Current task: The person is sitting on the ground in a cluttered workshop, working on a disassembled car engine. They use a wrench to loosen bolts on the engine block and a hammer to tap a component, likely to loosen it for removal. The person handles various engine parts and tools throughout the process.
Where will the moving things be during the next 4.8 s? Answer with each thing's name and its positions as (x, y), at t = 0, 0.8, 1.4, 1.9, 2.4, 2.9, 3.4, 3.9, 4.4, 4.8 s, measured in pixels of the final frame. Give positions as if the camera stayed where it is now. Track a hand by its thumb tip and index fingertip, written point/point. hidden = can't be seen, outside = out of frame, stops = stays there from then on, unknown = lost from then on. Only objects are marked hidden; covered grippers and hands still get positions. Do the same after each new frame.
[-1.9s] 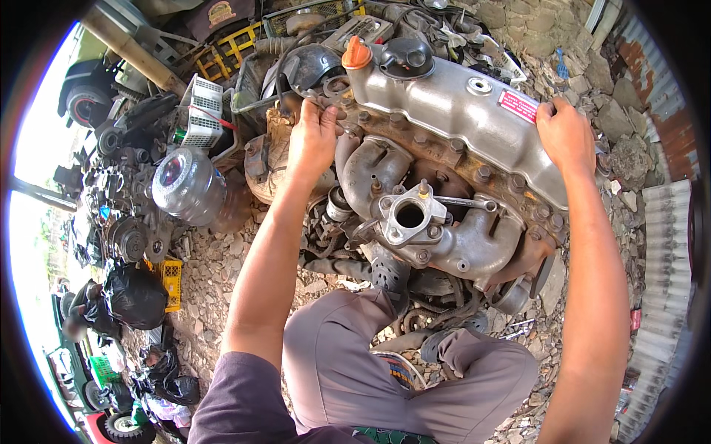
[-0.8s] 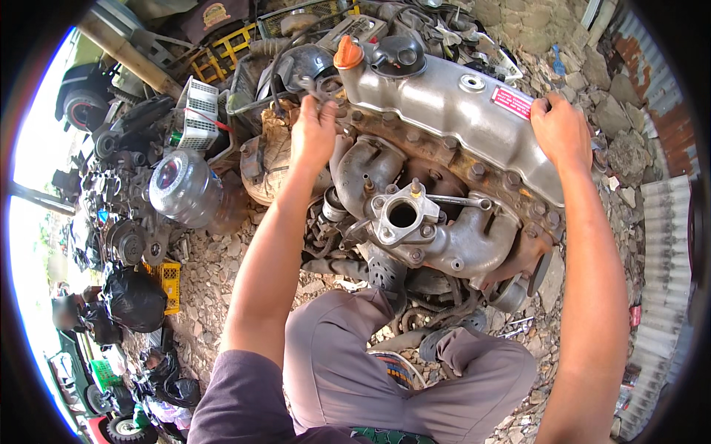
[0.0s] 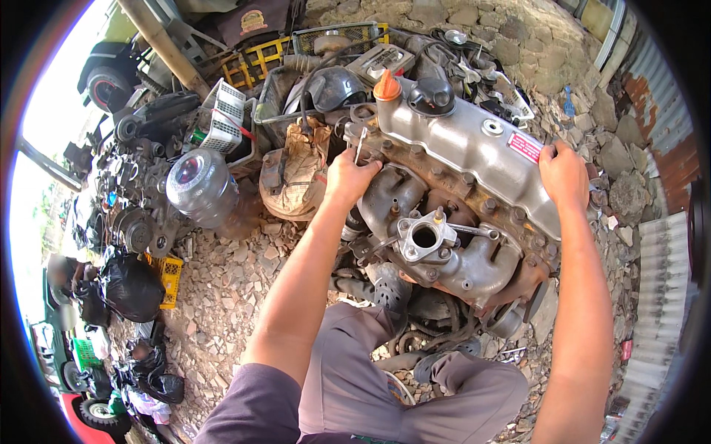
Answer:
silver open-end wrench: (358, 153) (366, 158) (369, 160) (369, 160) (367, 161) (364, 158) (369, 162) stops

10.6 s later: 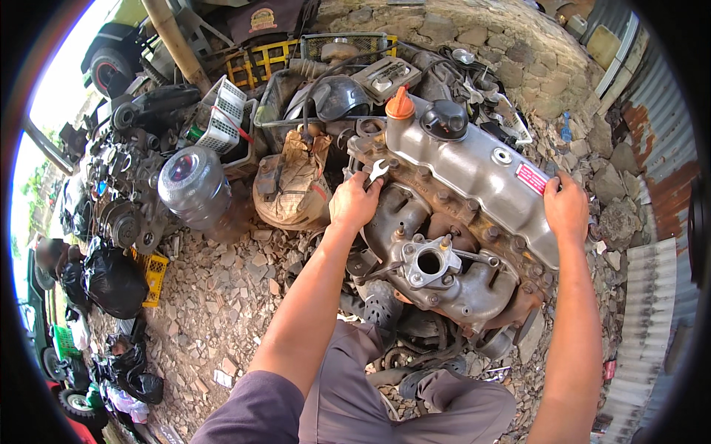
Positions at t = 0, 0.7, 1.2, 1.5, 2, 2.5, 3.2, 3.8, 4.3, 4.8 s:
silver open-end wrench: (371, 180) (368, 177) (374, 176) (372, 178) (370, 178) (368, 177) (370, 176) (366, 178) (382, 161) (477, 271)
small dark bolt: (554, 175) (558, 179) (556, 179) (555, 179) (556, 180) (556, 179) (556, 179) (557, 178) (553, 186) (531, 318)
left hand: (380, 182)/(367, 177) (377, 178)/(362, 178) (384, 183)/(366, 175) (380, 181)/(365, 177) (382, 182)/(363, 176) (377, 178)/(362, 177) (378, 178)/(362, 177) (372, 179)/(362, 181) (403, 161)/(402, 160) (501, 296)/(501, 278)
right hand: (558, 178)/(561, 174) (556, 180)/(560, 170) (557, 180)/(561, 170) (558, 179)/(561, 173) (557, 180)/(561, 173) (558, 179)/(560, 174) (557, 179)/(560, 174) (558, 180)/(560, 175) (555, 179)/(556, 171) (534, 325)/(539, 297)

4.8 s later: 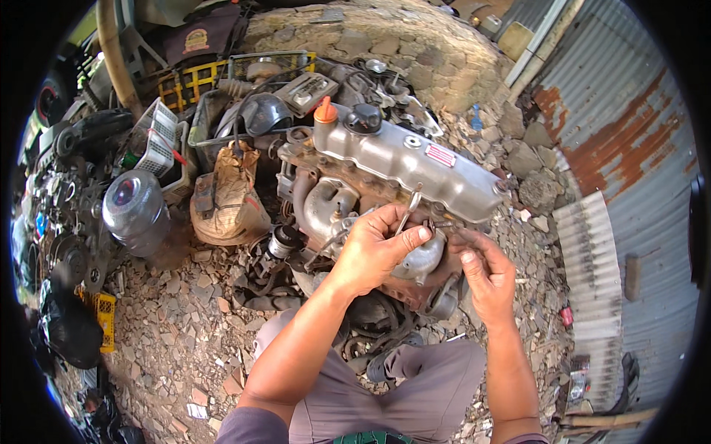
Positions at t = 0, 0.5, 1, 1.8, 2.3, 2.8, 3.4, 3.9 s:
silver open-end wrench: (405, 219) (429, 277) (439, 295) (395, 272) (404, 301) (397, 294) (396, 292) (371, 279)
small dark bolt: (460, 248) (472, 279) (485, 287) (450, 269) (460, 298) (456, 293) (454, 292) (418, 253)
left hand: (429, 231)/(426, 222) (461, 280)/(466, 269) (477, 291)/(482, 277) (441, 273)/(446, 255) (442, 303)/(448, 288) (439, 295)/(444, 285) (437, 296)/(439, 287) (415, 261)/(419, 253)
right hand: (464, 251)/(461, 231) (478, 294)/(483, 278) (501, 297)/(503, 282) (456, 279)/(459, 261) (462, 306)/(466, 289) (460, 302)/(461, 284) (459, 301)/(461, 281) (416, 312)/(416, 305)

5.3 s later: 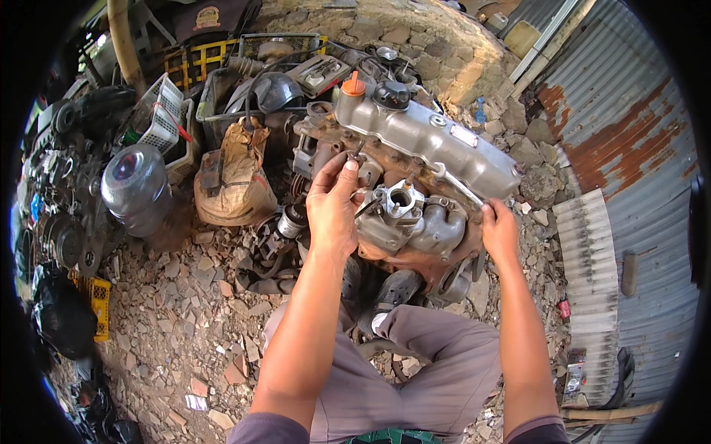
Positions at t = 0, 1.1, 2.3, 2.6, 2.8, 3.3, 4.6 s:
silver open-end wrench: (463, 190) (452, 180) stops
small dark bolt: (358, 150) (386, 153) (450, 227) (426, 194) (422, 186) (420, 185) (435, 230)
left hand: (350, 163)/(345, 156) (371, 168)/(364, 154) (442, 224)/(441, 221) (423, 198)/(419, 193) (413, 191)/(411, 185) (412, 189)/(408, 183) (432, 237)/(429, 224)
right hand: (486, 205)/(486, 201) (482, 256)/(491, 251) (460, 240)/(463, 221) (485, 215)/(487, 201) (468, 211)/(471, 206) (454, 193)/(453, 189) (469, 255)/(488, 250)

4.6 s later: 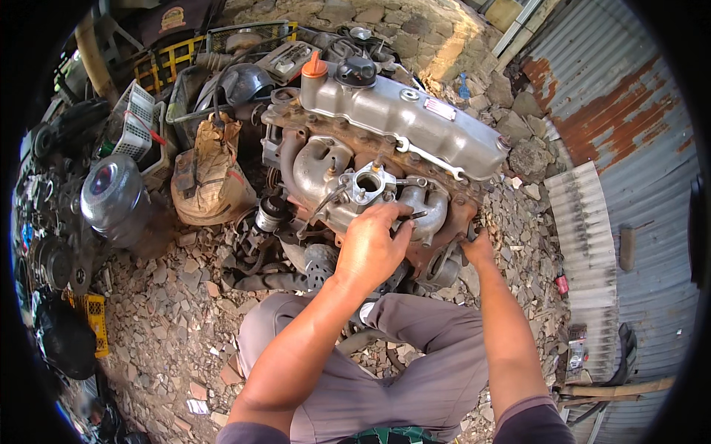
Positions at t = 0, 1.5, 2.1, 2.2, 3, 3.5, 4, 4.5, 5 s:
rusty metal bar: hidden (427, 223) (435, 245) (435, 245) (439, 228) (441, 228) (436, 228) (438, 229) (433, 222)
right hand: (459, 237)/(479, 231) (426, 270)/(443, 240) (429, 293)/(449, 263) (429, 295)/(450, 265) (432, 271)/(453, 248) (435, 271)/(450, 252) (430, 269)/(444, 247) (435, 270)/(450, 250) (429, 265)/(447, 238)

